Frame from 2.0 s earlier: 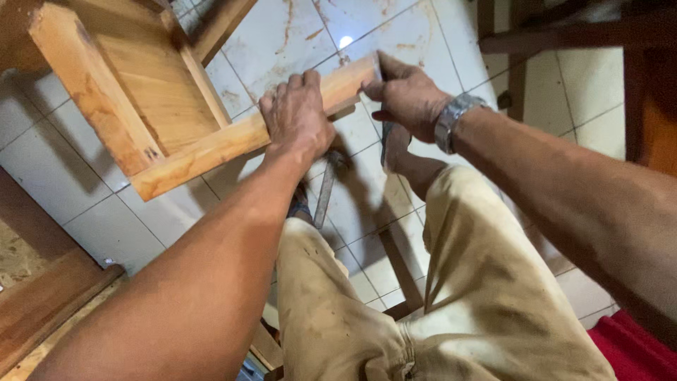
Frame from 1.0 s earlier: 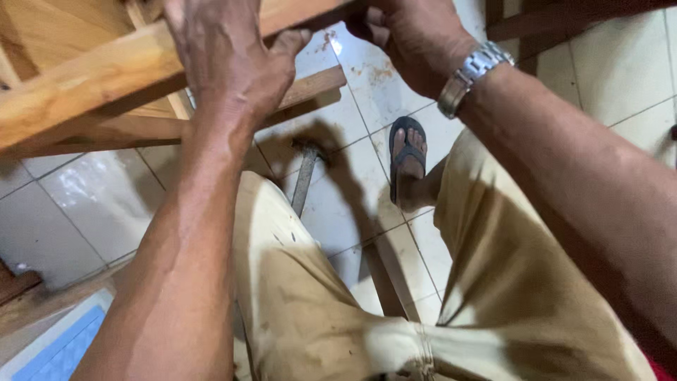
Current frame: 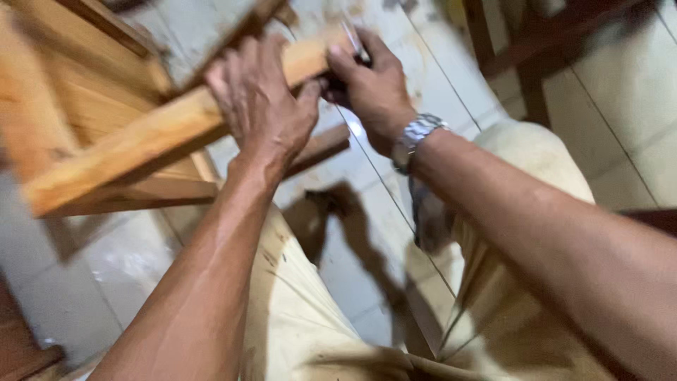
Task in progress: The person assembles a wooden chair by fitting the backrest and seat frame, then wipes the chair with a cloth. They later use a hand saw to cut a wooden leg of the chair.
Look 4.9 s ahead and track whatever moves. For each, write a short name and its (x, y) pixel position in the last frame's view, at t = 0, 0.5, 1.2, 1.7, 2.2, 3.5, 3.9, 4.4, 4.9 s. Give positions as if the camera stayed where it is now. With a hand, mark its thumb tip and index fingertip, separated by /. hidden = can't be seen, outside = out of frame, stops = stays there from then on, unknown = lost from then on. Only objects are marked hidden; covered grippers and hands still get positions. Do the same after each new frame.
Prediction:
light wooden chair: (122, 111) (146, 99) (157, 96) (150, 103) (143, 90) (15, 149) stops
left hand: (317, 87)/(280, 44) (308, 106)/(295, 54) (296, 98)/(286, 48) (304, 104)/(290, 52) (306, 86)/(281, 33) outside outside outside outside
right hand: (335, 49)/(343, 31) (359, 67)/(361, 38) (367, 61)/(362, 39) (368, 54)/(360, 45) (365, 62)/(381, 40) outside outside outside outside

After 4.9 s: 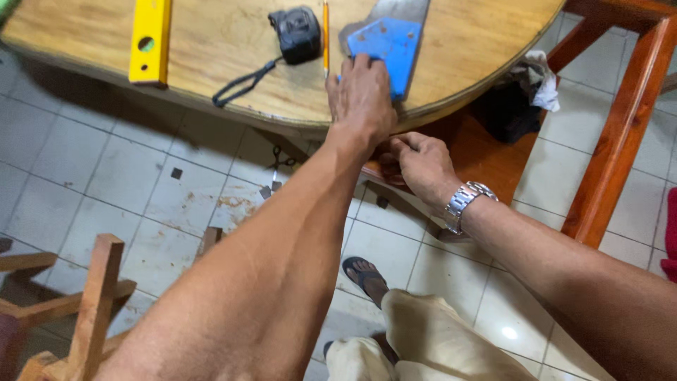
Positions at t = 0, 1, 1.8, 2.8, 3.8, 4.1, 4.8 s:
light wooden chair: (209, 241) (209, 241) (209, 241) outside outside outside outside
hand saw with blue handle: (388, 40) (231, 224) (185, 292) (164, 300) (187, 256) (180, 273) (185, 282)
left hand: (383, 105)/(383, 75) (236, 337)/(201, 348) (175, 369)/(155, 372) (154, 347)/(164, 351) (175, 330)/(180, 329) (163, 346)/(176, 345) (176, 353)/(181, 352)
right hand: (391, 138)/(380, 147) (266, 303)/(272, 282) (174, 320)/(185, 324) (185, 294)/(186, 287) (216, 270)/(205, 269) (211, 284)/(205, 280) (211, 295)/(208, 287)

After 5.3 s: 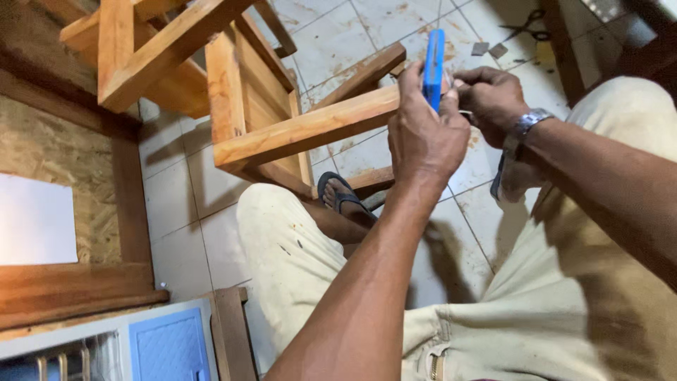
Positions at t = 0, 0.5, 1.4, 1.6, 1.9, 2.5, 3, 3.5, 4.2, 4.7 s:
light wooden chair: (270, 116) (283, 105) (275, 101) (278, 102) (280, 97) (281, 81) (278, 77) (278, 88) stops
hand saw with blue handle: (435, 61) (443, 74) (426, 65) (428, 64) (432, 73) (430, 71) (434, 56) (425, 50) (418, 53) (410, 54)
left hand: (452, 89)/(421, 67) (449, 110)/(427, 82) (452, 66)/(433, 86) (453, 66)/(438, 92) (460, 73)/(443, 97) (455, 84)/(433, 95) (457, 74)/(439, 94) (438, 67)/(426, 95) (436, 64)/(422, 88) (430, 63)/(421, 86)
right hand: (456, 82)/(452, 76) (465, 77)/(450, 68) (454, 71)/(441, 54) (456, 69)/(444, 52) (456, 65)/(449, 50) (456, 63)/(447, 42) (462, 79)/(451, 54) (467, 85)/(454, 62) (467, 84)/(449, 64) (463, 58)/(453, 58)

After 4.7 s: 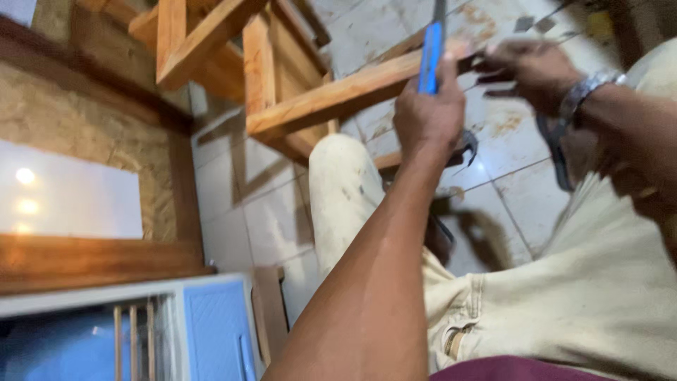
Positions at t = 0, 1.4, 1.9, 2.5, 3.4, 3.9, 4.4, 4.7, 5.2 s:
light wooden chair: (294, 79) (318, 88) (319, 73) (282, 121) stops
hand saw with blue handle: (433, 44) (454, 63) (479, 33) (437, 28) (424, 41) (414, 34) (424, 40) (426, 34) (328, 94)
left hand: (452, 52)/(444, 78) (472, 68)/(459, 101) (493, 26)/(479, 50) (452, 21)/(450, 59) (452, 66)/(427, 52) (450, 55)/(420, 54) (461, 57)/(428, 62) (460, 51)/(432, 57) (350, 103)/(344, 112)
right hand: (490, 50)/(481, 51) (493, 75)/(478, 60) (480, 44)/(476, 37) (491, 9)/(471, 18) (440, 64)/(428, 79) (483, 85)/(473, 113) (495, 89)/(483, 121) (505, 109)/(489, 141) (484, 140)/(470, 165)

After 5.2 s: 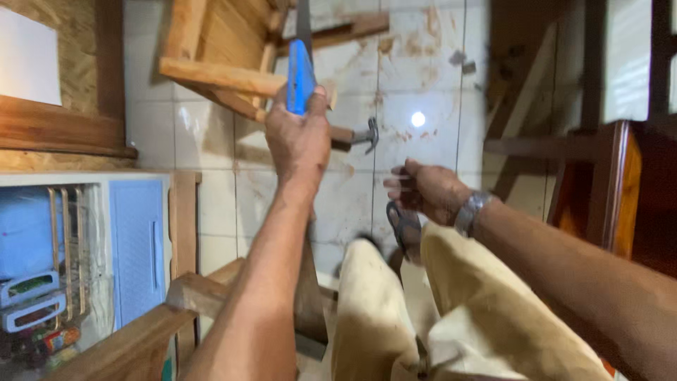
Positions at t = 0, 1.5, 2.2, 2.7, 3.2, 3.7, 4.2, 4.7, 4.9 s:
hand saw with blue handle: (300, 61) (306, 104) (309, 99) (302, 98) (298, 85) (302, 73) (300, 93) (305, 74) (310, 61)
left hand: (320, 86)/(309, 86) (314, 138)/(300, 125) (313, 127)/(307, 127) (305, 125)/(301, 125) (298, 111)/(296, 121) (303, 106)/(296, 118) (303, 121)/(288, 137) (317, 105)/(305, 106) (316, 106)/(303, 94)
right hand: (413, 158)/(394, 172) (388, 100)/(370, 117) (393, 116)/(372, 133) (400, 120)/(379, 133) (422, 105)/(399, 115) (431, 106)/(403, 113) (433, 104)/(409, 108) (395, 107)/(400, 93) (357, 86)/(355, 79)

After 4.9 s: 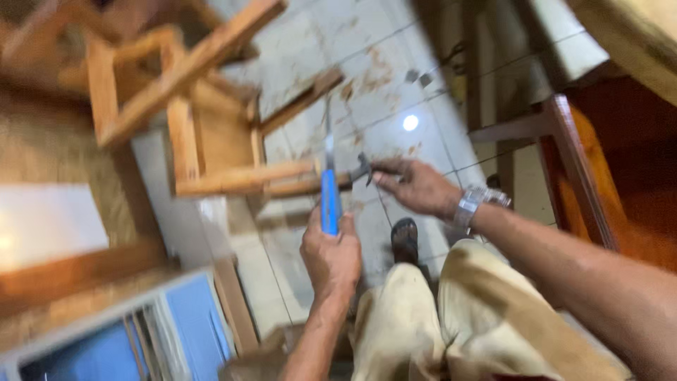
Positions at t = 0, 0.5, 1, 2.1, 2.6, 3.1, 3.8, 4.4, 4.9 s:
hand saw with blue handle: (329, 182) (345, 195) (344, 216) (340, 211) (336, 211) (306, 186) (266, 135) (257, 122) (274, 121)
left hand: (345, 218)/(332, 208) (363, 233)/(341, 213) (364, 240)/(345, 220) (364, 226)/(338, 213) (360, 231)/(337, 216) (329, 211)/(312, 195) (280, 153)/(270, 144) (257, 123)/(273, 125) (274, 117)/(288, 131)
right hand: (377, 182)/(375, 169) (364, 165)/(361, 182) (362, 193)/(360, 211) (351, 191)/(348, 211) (347, 191)/(343, 209) (320, 186)/(314, 203) (292, 130)/(283, 139) unknown

